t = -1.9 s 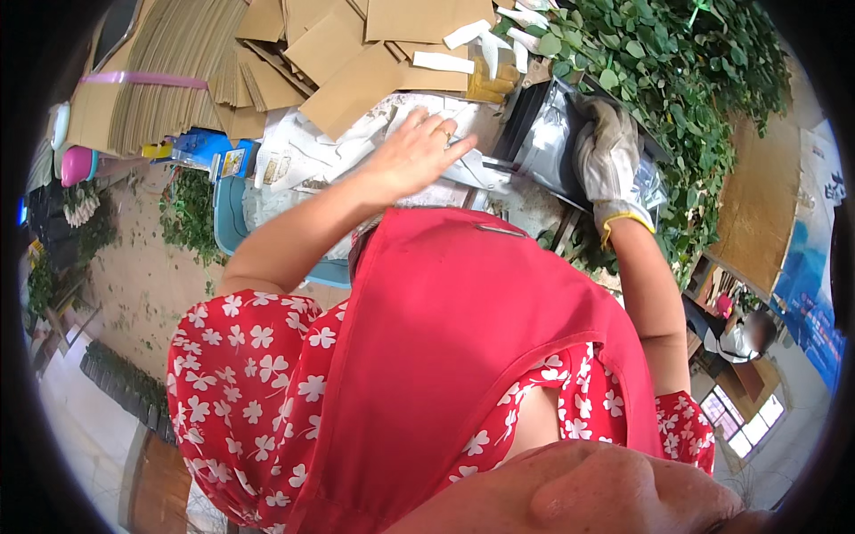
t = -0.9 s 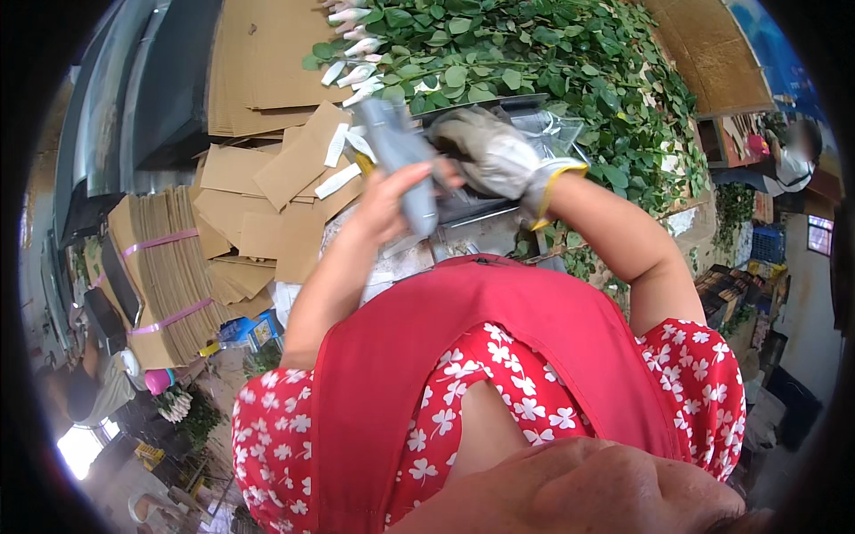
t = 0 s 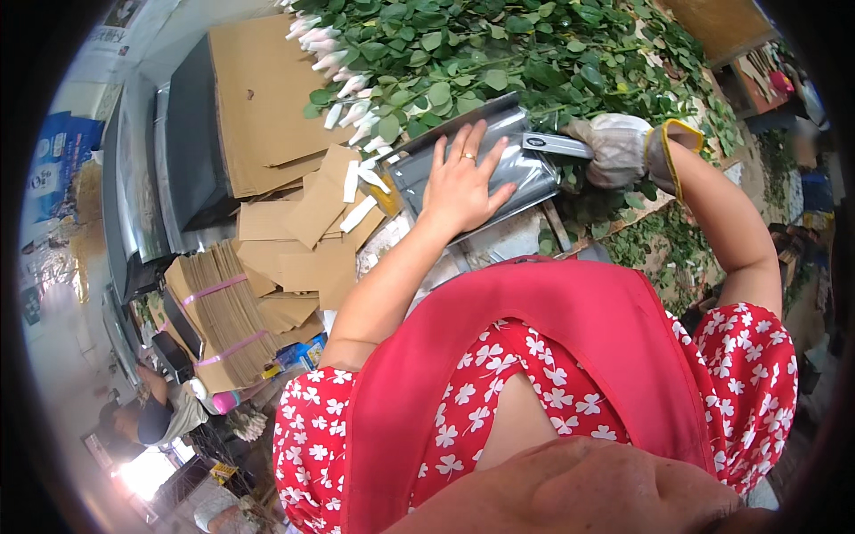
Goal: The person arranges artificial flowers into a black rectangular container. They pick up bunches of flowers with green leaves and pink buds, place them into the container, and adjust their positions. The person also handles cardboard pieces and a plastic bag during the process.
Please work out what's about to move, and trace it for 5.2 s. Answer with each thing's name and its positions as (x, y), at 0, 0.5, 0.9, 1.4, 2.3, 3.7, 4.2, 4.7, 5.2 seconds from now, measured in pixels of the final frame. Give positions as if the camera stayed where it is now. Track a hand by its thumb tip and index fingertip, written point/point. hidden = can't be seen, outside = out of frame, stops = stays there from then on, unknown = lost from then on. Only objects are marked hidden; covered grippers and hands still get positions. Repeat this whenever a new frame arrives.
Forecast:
grey stapler: (554, 144) (550, 125) (501, 255) (416, 231) (415, 269) stops
left hand: (509, 186)/(504, 139) (491, 182)/(493, 150) (425, 290)/(412, 273) (404, 277)/(383, 267) (373, 352)/(360, 348) (337, 319)/(340, 301) (489, 92)/(485, 93) (417, 42)/(413, 26) (402, 333)/(397, 327)
right hand: (599, 164)/(567, 137) (588, 144)/(577, 126) (514, 282)/(500, 260) (431, 268)/(438, 258) (374, 279)/(371, 272) (438, 292)/(440, 285) (556, 183)/(551, 184) (562, 212)/(562, 209) (396, 321)/(393, 311)

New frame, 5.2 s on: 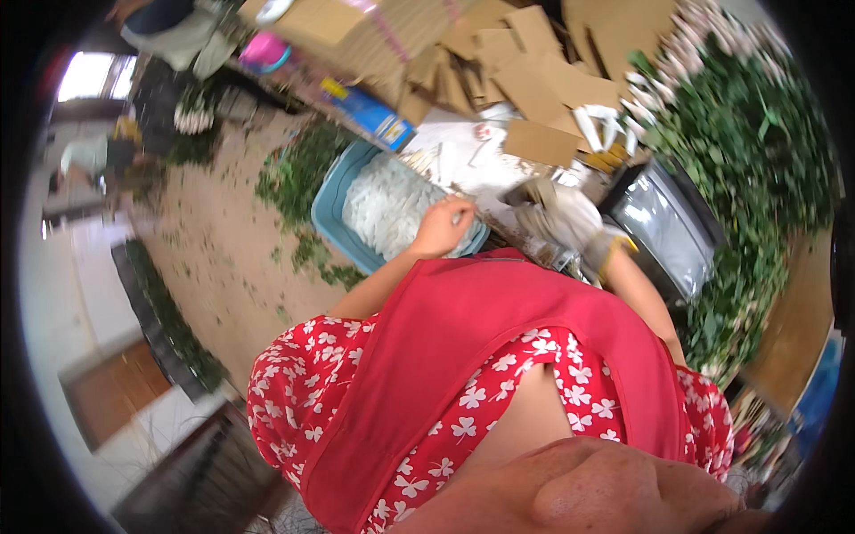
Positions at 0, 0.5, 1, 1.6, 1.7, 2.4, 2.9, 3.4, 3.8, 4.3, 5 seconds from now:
rose bouquet in black wrap and clear plastic: (661, 230) (661, 230) (661, 230) (637, 205) (669, 227) (734, 277) (704, 398) (609, 392) (531, 419) (350, 398) (382, 454)
left hand: (470, 214)/(472, 206) (397, 137)/(409, 128) (493, 146)/(502, 137) (632, 156)/(633, 143) (629, 150)/(631, 144) (684, 147)/(685, 175) (751, 315)/(758, 314) (635, 372)/(627, 381) (566, 416)/(558, 418) (406, 406)/(395, 413) (428, 438)/(425, 442)
right hand: (523, 211)/(522, 202) (414, 161)/(406, 149) (532, 192)/(530, 197) (672, 249)/(677, 227) (651, 229)/(661, 199) (722, 308)/(746, 285) unknown

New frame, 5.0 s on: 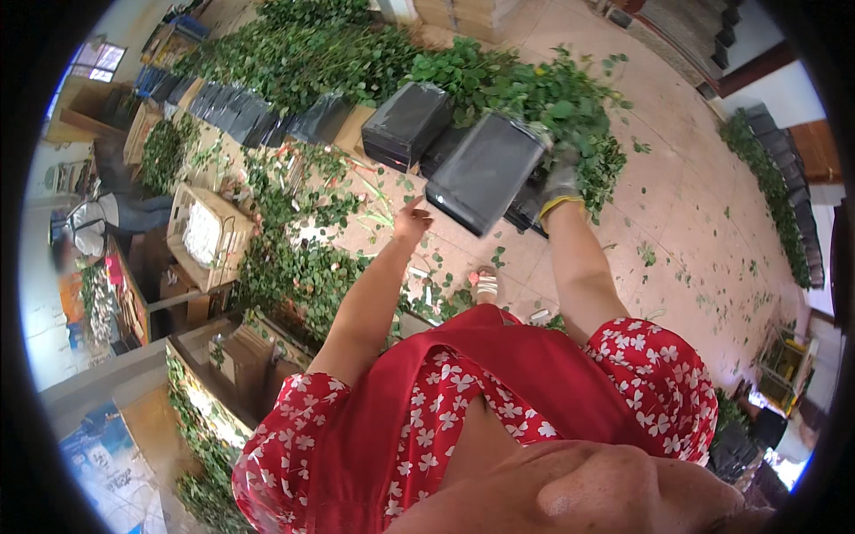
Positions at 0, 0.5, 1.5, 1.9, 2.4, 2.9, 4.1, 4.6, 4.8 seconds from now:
rose bouquet in black wrap and clear plastic: (486, 171) (449, 173) hidden hidden hidden hidden hidden hidden hidden
small brown cardboard piece: hidden hidden (376, 531) (381, 524) (369, 507) outside (297, 511) (325, 502) (322, 505)
black corrugated wrapping sheet: hidden hidden outside outside outside outside (315, 478) (316, 471) (313, 485)
left hand: (419, 215)/(423, 197) (381, 380)/(381, 372) (383, 527)/(382, 526) (384, 521)/(388, 515) (367, 503)/(366, 493) outside (339, 499)/(331, 497) (338, 498)/(321, 500) (335, 494)/(318, 498)
right hand: (577, 145)/(548, 136) (402, 186)/(399, 187) (271, 509)/(272, 512) outside outside outside (291, 503)/(289, 497) (322, 486)/(317, 476) (307, 507)/(307, 501)

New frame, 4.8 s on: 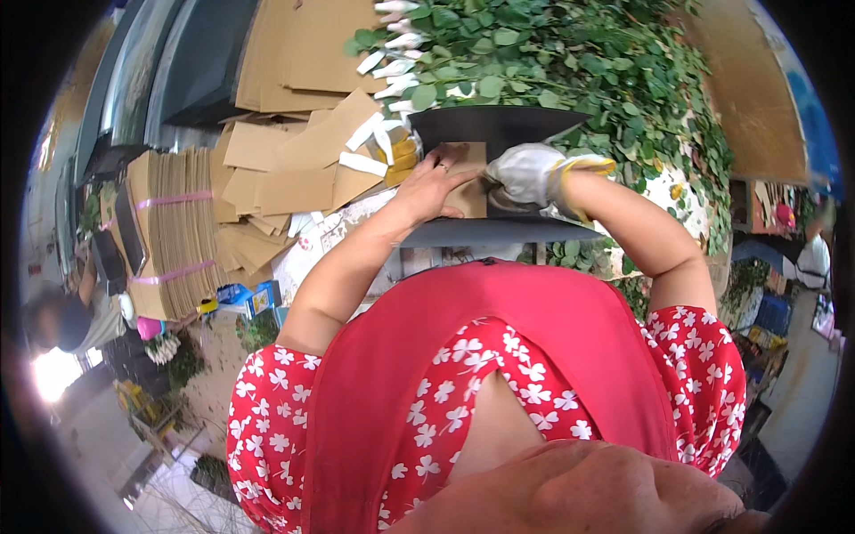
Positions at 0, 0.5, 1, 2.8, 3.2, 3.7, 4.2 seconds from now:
black corrugated wrapping sheet: (494, 174) (502, 180) (500, 192) (500, 152) stops
single pink rose with leafy stem: hidden hidden hidden (498, 212) (489, 217) (481, 218) (486, 209)
large bunch of pink roses: hidden hidden hidden outside (518, 48) (529, 49) (529, 49)
small bunch of pink roses: hidden hidden hidden hidden hidden (529, 60) outside
left hand: (456, 212)/(476, 172) (469, 220)/(484, 174) (457, 229)/(478, 183) (448, 229)/(454, 209) (445, 231)/(453, 210) (441, 229)/(447, 209) (442, 224)/(450, 203)
right hand: (498, 196)/(501, 188) (524, 240)/(509, 227) (551, 81)/(545, 71) outside (566, 46)/(565, 27) (565, 102)/(562, 68) outside

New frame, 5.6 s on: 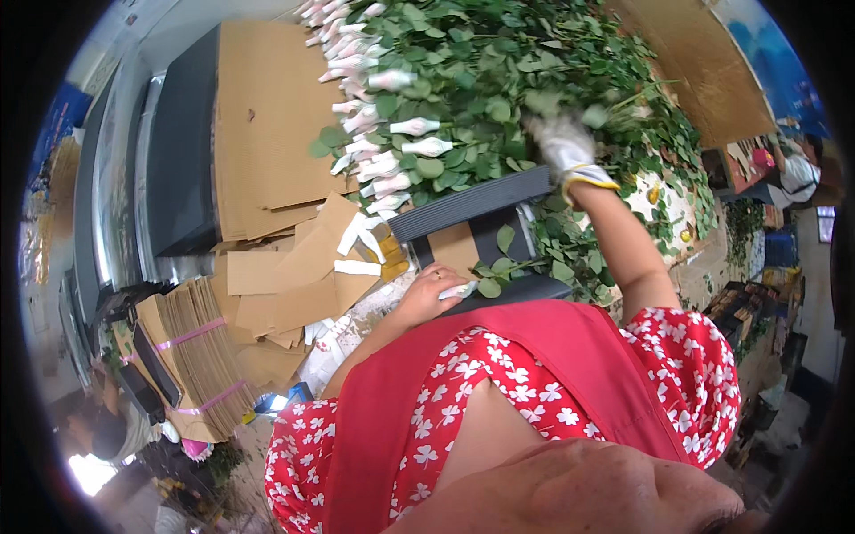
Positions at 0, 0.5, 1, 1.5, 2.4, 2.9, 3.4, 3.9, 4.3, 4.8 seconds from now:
single pink rose with leafy stem: (494, 279) (484, 274) (474, 273) (485, 285) (476, 275) (471, 275) (477, 280) stops
single pink rose with leafy stem: hidden (494, 106) (576, 174) (506, 259) (501, 252) (495, 254) (497, 258) stops
single pink rose with leafy stem: hidden hidden hidden hidden (574, 69) (495, 157) (483, 129) stops
small bunch of pink roses: hidden hidden hidden hidden hidden hidden (446, 14) (450, 26) (458, 83) (470, 66)
left hand: (457, 301)/(465, 283) (443, 298)/(447, 278) (438, 299)/(441, 278) (448, 306)/(458, 289) (446, 298)/(446, 265) (443, 296)/(445, 265) (446, 302)/(450, 270) (449, 304)/(452, 271) unknown
right hand: (552, 134)/(534, 114) (532, 133)/(521, 111) (651, 192)/(644, 170) (576, 191)/(567, 170) (615, 88)/(606, 76) (542, 144)/(530, 132) (483, 35)/(475, 21) (497, 46)/(485, 22) (506, 78)/(504, 72) (517, 41)/(504, 26)

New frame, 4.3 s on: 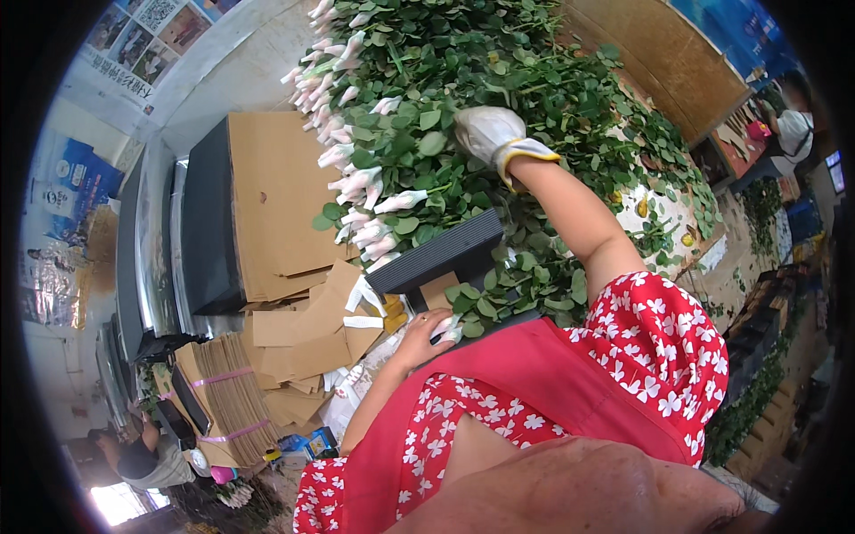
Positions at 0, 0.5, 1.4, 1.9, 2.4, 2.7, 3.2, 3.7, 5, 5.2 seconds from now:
small bunch of pink roses: (434, 147) (436, 130) (421, 163) hidden hidden hidden hidden hidden hidden hidden
single pink rose with leafy stem: hidden hidden hidden (430, 66) (493, 270) (482, 280) (489, 282) (488, 282) hidden hidden
single pink rose with leafy stem: hidden hidden hidden hidden hidden hidden (469, 112) (440, 151) (439, 171) (439, 171)
right hand: (472, 133)/(471, 128) (471, 98)/(457, 87) (515, 141)/(507, 136) (504, 39)/(489, 30) (562, 257)/(552, 240) (554, 217)/(550, 211) (532, 99)/(511, 84) (501, 145)/(489, 131) (445, 61)/(434, 55) (443, 83)/(434, 78)

